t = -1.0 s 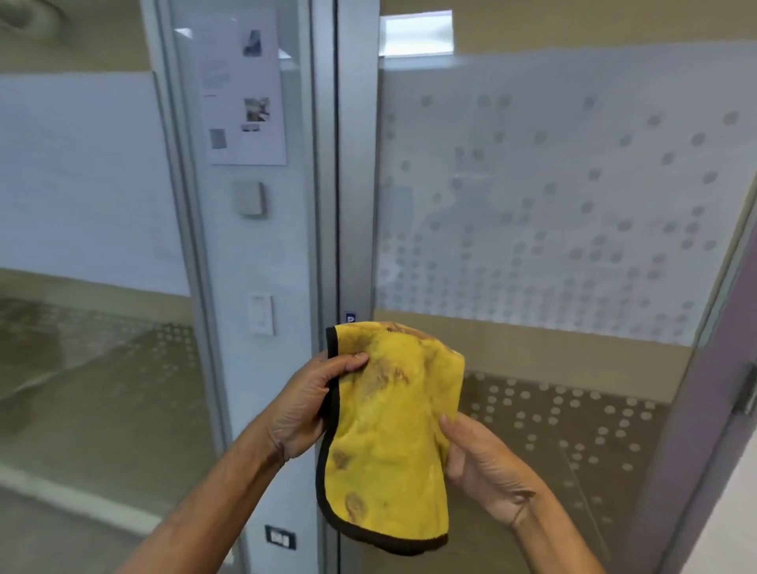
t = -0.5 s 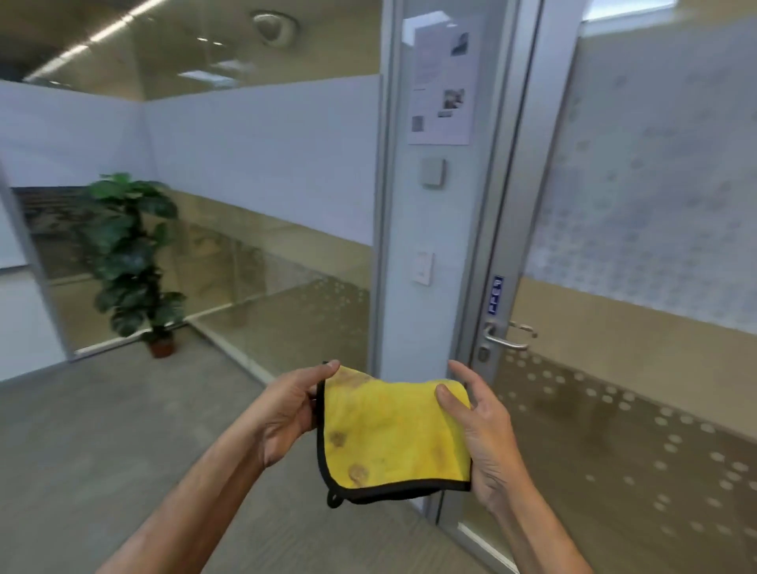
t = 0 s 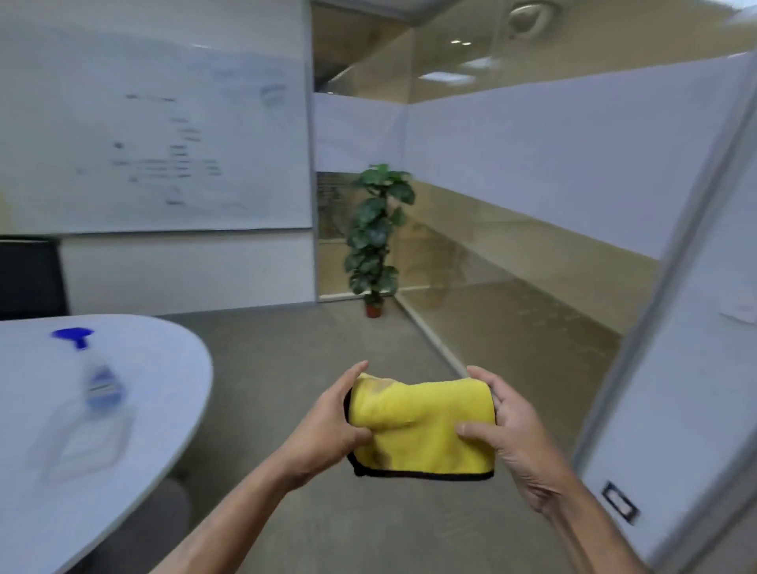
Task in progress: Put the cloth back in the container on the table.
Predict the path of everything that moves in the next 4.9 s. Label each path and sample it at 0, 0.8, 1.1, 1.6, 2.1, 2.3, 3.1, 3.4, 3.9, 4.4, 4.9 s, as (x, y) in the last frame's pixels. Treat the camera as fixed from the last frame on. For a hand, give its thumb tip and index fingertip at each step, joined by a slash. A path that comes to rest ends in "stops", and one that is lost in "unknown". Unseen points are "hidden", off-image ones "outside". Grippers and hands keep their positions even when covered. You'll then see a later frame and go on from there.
yellow cloth with black trim: (421, 428) (137, 375) (103, 375) (74, 408) (81, 421) (82, 430) (86, 445) stops
clear spray bottle with blue trigger: (97, 376) (97, 376) (97, 376) (97, 376) (97, 376) (97, 376) (97, 376) (97, 376) (105, 368) (81, 329) (79, 373)
left hand: (365, 440)/(371, 363) (86, 389)/(50, 385) (54, 392)/(62, 383) (16, 409)/(27, 406) (35, 425)/(34, 421) (45, 430)/(40, 426) (54, 438)/(50, 426) (56, 414)/(52, 406) (94, 367)/(89, 357) (70, 330)/(68, 320) (71, 375)/(70, 365)
right hand: (455, 438)/(463, 378) (179, 373)/(167, 361) (154, 375)/(143, 363) (98, 394)/(115, 375) (99, 399)/(104, 384) (95, 407)/(98, 395) (99, 425)/(99, 421) (95, 396)/(105, 387) (85, 362)/(95, 350) (62, 325)/(74, 315) (61, 368)/(68, 360)

